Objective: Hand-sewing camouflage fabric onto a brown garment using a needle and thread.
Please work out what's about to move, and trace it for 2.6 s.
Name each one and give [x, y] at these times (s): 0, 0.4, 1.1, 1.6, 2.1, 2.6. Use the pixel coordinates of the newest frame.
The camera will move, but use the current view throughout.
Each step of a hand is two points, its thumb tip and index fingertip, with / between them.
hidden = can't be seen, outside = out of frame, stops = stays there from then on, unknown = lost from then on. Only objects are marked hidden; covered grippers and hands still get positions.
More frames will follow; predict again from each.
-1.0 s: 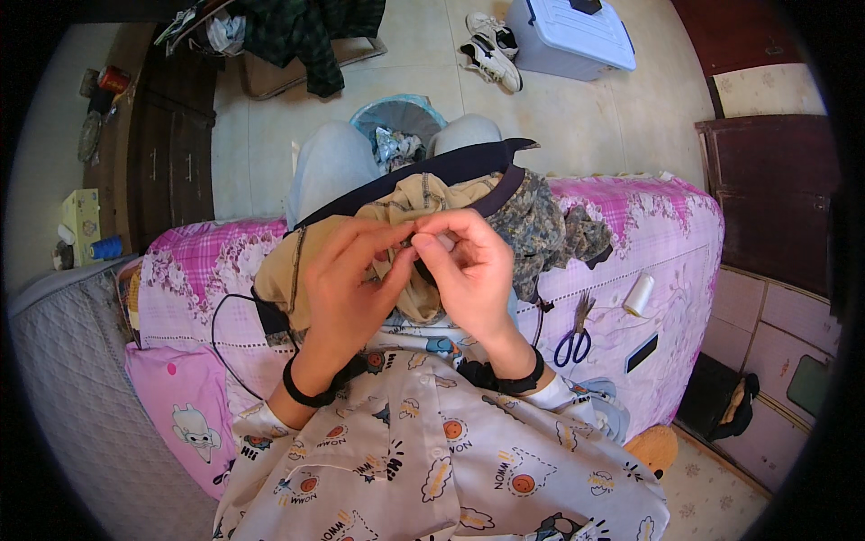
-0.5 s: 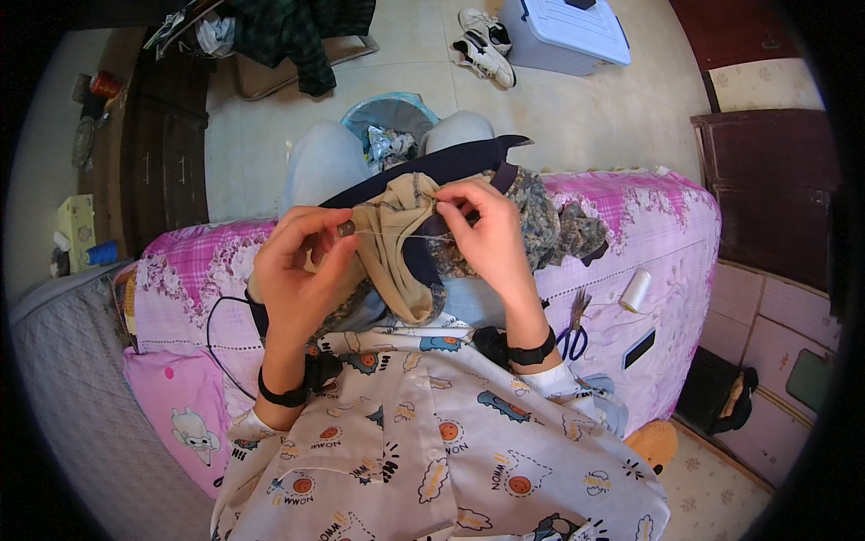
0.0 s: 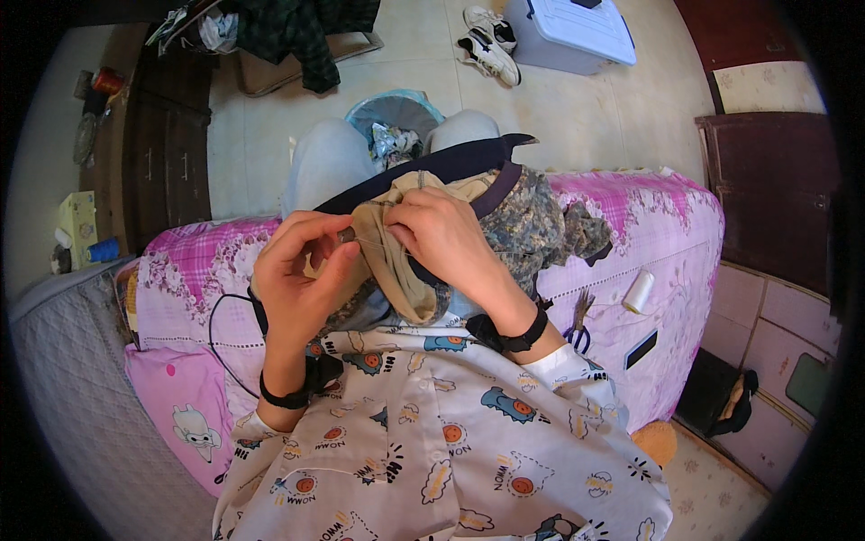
small dark button: [347, 234] [347, 245] [350, 249] [335, 264] [281, 284] [216, 296]
needle with white thread: [376, 230] [399, 224] [418, 218] [394, 233] [343, 261] [289, 268]
left hand: [351, 245]/[344, 219] [353, 256]/[342, 229] [356, 258]/[346, 233] [349, 273]/[328, 247] [312, 309]/[274, 258] [240, 331]/[207, 269]
right hand: [398, 227]/[397, 219] [431, 197]/[427, 183] [475, 184]/[472, 156] [422, 202]/[428, 179] [362, 288]/[376, 238] [332, 293]/[332, 234]

